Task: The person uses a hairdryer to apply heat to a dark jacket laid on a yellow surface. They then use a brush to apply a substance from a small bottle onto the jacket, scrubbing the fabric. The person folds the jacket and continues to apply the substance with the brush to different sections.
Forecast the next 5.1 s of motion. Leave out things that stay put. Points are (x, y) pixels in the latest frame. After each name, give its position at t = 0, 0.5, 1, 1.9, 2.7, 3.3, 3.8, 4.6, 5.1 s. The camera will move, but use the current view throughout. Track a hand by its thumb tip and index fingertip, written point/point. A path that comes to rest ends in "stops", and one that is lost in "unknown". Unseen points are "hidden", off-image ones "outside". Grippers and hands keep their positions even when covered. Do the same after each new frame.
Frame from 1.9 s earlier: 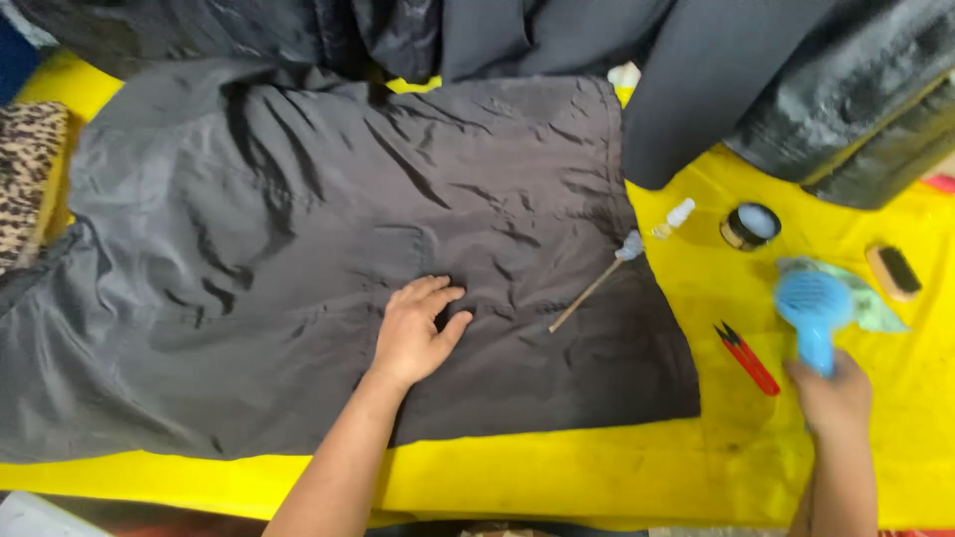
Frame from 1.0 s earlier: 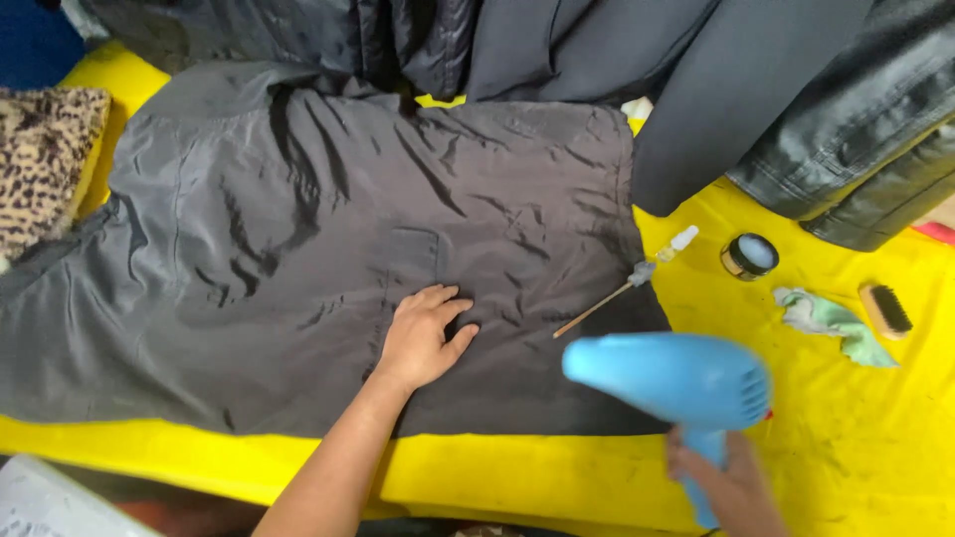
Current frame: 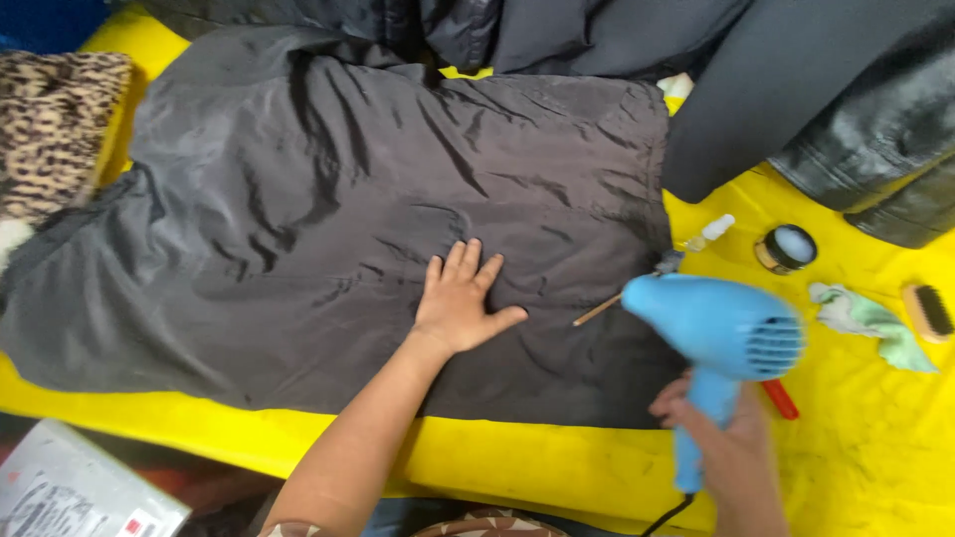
light blue hairdryer: (719, 337) (704, 334) (712, 327) (644, 304) (583, 307) (576, 298) (606, 285) (695, 328) (705, 333)
left hand: (526, 310)/(499, 255) (516, 308)/(499, 266) (513, 308)/(499, 272) (508, 306)/(500, 274) stops
right hand: (674, 398)/(685, 384) (662, 389)/(672, 380) (670, 376)/(680, 370) (617, 369)/(634, 357) (572, 376)/(578, 360) (562, 364)/(566, 358) (576, 349)/(586, 333) (667, 383)/(676, 374) (669, 383)/(685, 372)

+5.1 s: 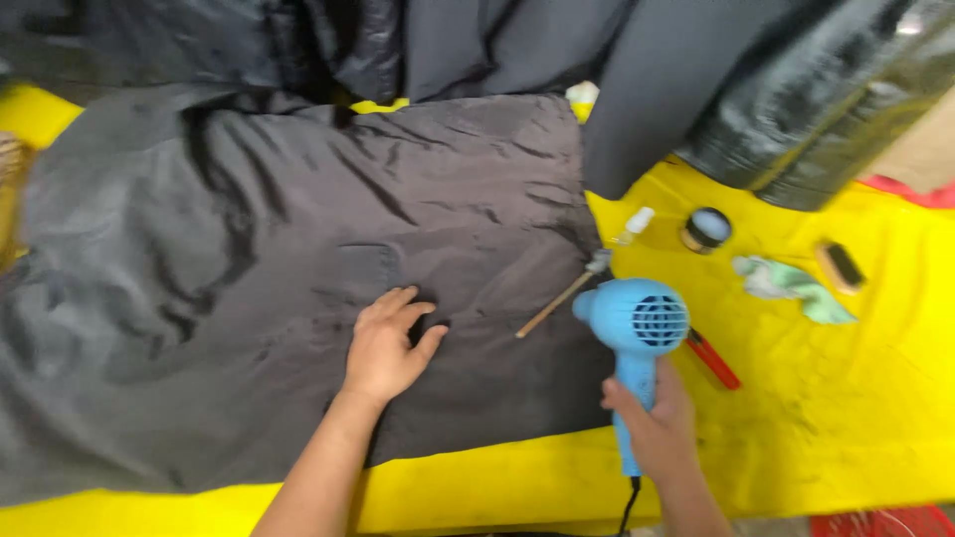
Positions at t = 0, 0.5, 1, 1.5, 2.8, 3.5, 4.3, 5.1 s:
light blue hairdryer: (634, 328) (625, 331) (667, 323) (652, 328) (548, 379) (614, 314) (544, 283) (628, 290)
left hand: (441, 328)/(431, 306) (442, 327)/(431, 303) (440, 326)/(430, 303) (435, 324)/(430, 303) (442, 329)/(434, 301) (434, 326)/(433, 304) (437, 323)/(433, 301) (449, 326)/(428, 285)
right hand: (609, 382)/(623, 369) (602, 382)/(610, 365) (645, 370)/(640, 381) (631, 377)/(633, 364) (566, 444)/(569, 433) (596, 378)/(604, 364) (542, 351)/(539, 340) (609, 350)/(613, 343)

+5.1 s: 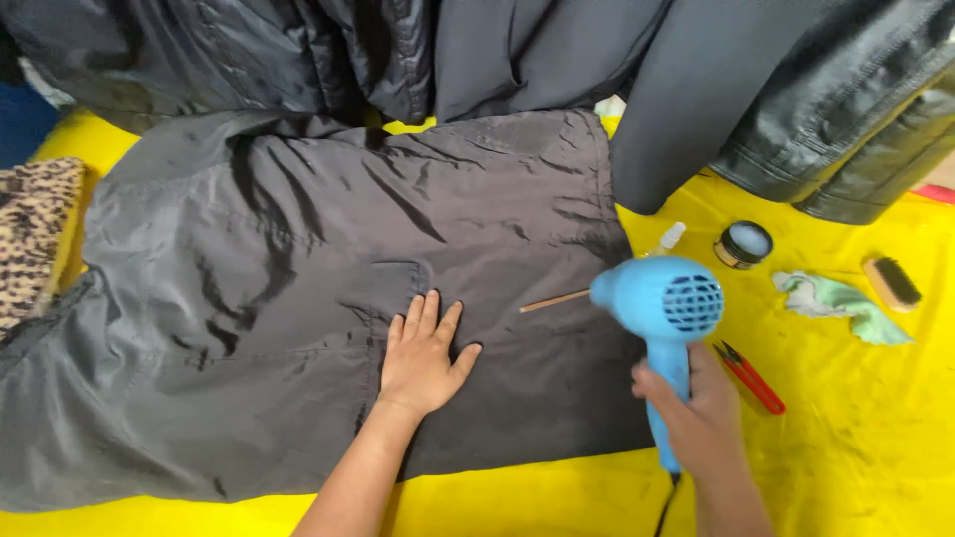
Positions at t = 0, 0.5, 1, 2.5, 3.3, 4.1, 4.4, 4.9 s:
light blue hairdryer: (661, 310) (685, 355) (644, 356) (706, 385) (706, 390) (686, 390) (694, 347) (658, 349)
left hand: (478, 345)/(456, 303) (475, 347)/(454, 310) (407, 321)/(418, 325) (435, 326)/(436, 328) (439, 331)/(440, 329) (466, 354)/(458, 327) (465, 356)/(458, 326) (456, 346)/(451, 323)
right hand: (642, 372)/(646, 365) (673, 422)/(679, 404) (634, 423)/(639, 408) (703, 452)/(705, 449) (717, 464)/(733, 440) (687, 466)/(691, 455) (685, 415)/(720, 373) (653, 414)/(668, 391)

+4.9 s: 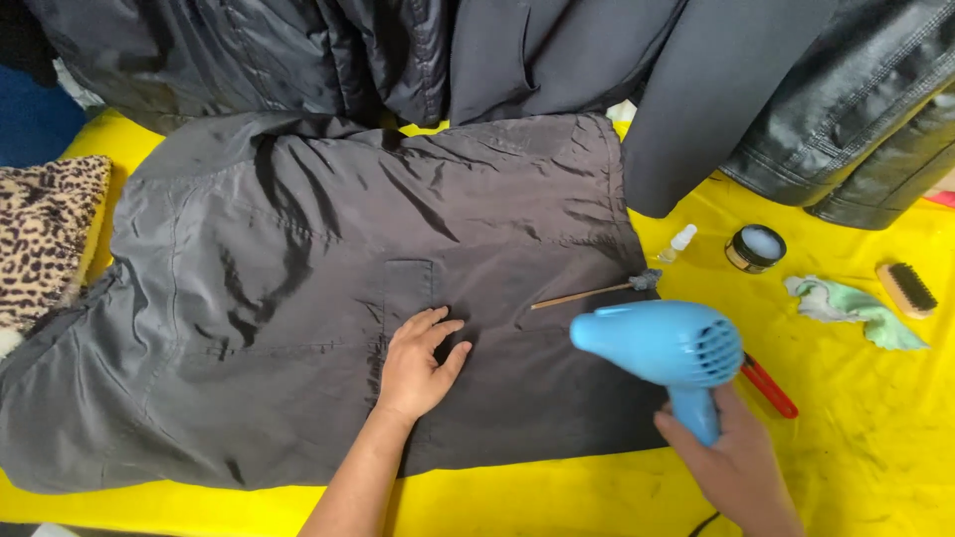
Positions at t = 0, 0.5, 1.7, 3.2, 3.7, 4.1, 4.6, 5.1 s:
light blue hairdryer: (667, 349) (637, 331) (659, 297) (835, 337) (844, 335) stops
left hand: (466, 345)/(461, 322) (445, 334)/(446, 322) (453, 339)/(451, 324) (564, 363)/(537, 301) (553, 327)/(517, 277) (496, 298)/(456, 259) (491, 301)/(452, 264) (418, 265)/(410, 242)
right hand: (662, 414)/(676, 393) (625, 398)/(647, 371) (645, 363)/(663, 339) (825, 359)/(869, 363) (544, 373)/(565, 318) (590, 338)/(628, 298) (512, 348)/(543, 304) (426, 305)/(432, 261)

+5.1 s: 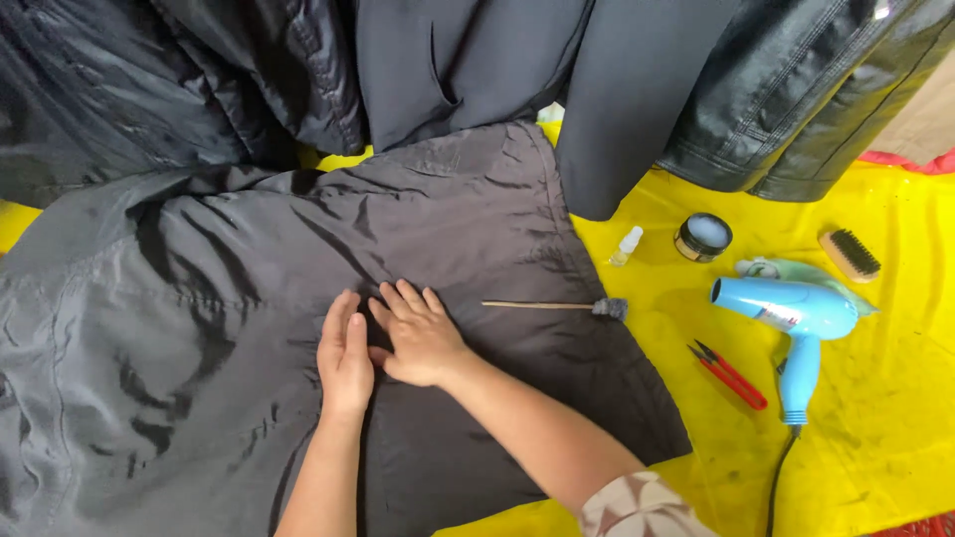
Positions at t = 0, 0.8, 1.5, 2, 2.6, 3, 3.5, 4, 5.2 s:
wooden stick brush with gray cloth tip: (554, 306) (554, 306) (554, 306) (562, 283) (469, 306) (445, 264) (395, 290) (454, 316) (515, 271)
left hand: (354, 318)/(344, 291) (385, 326)/(382, 306) (404, 334)/(395, 313) (407, 335)/(398, 315) (413, 340)/(398, 314) (415, 343)/(394, 316) (407, 339)/(381, 314) (410, 338)/(384, 311) (414, 344)/(389, 310)
right hand: (372, 358)/(373, 305) (477, 468)/(478, 388) (490, 448)/(499, 406) (542, 297)/(539, 295) (431, 316)/(439, 303) (432, 305)/(439, 295) (423, 314)/(422, 301) (444, 320)/(459, 308) (495, 294)/(504, 286)

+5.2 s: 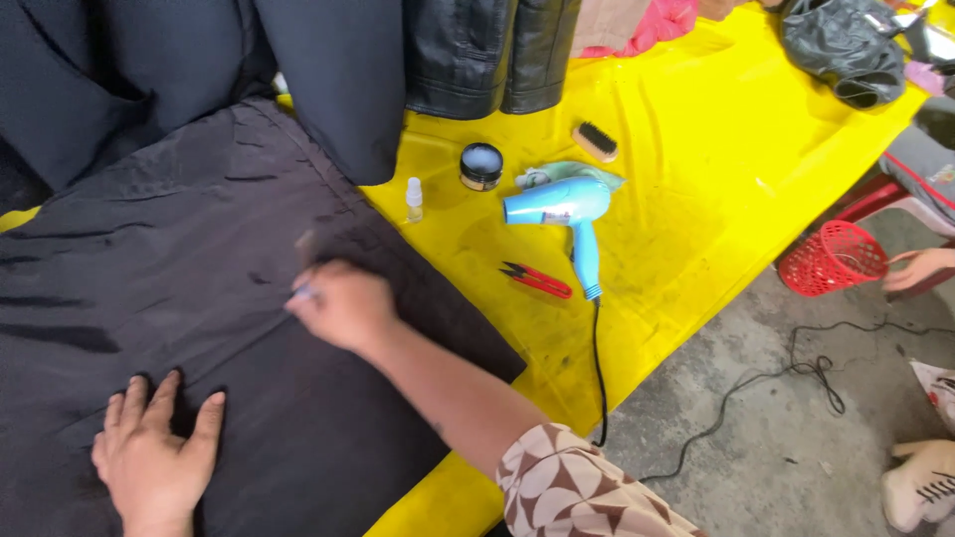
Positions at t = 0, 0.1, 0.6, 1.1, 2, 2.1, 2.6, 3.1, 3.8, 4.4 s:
wooden stick brush with gray cloth tip: (304, 268) (348, 260) (342, 256) (319, 269) (388, 252) (337, 303) (356, 288) (369, 271) (298, 357) (272, 390)
right hand: (289, 301)/(301, 288) (333, 266)/(346, 255) (298, 307)/(310, 293) (282, 327)/(291, 309) (331, 288)/(343, 274) (298, 347)/(298, 328) (302, 346)/(299, 331) (320, 317)/(323, 301) (266, 408)/(264, 387) (253, 433)/(255, 413)

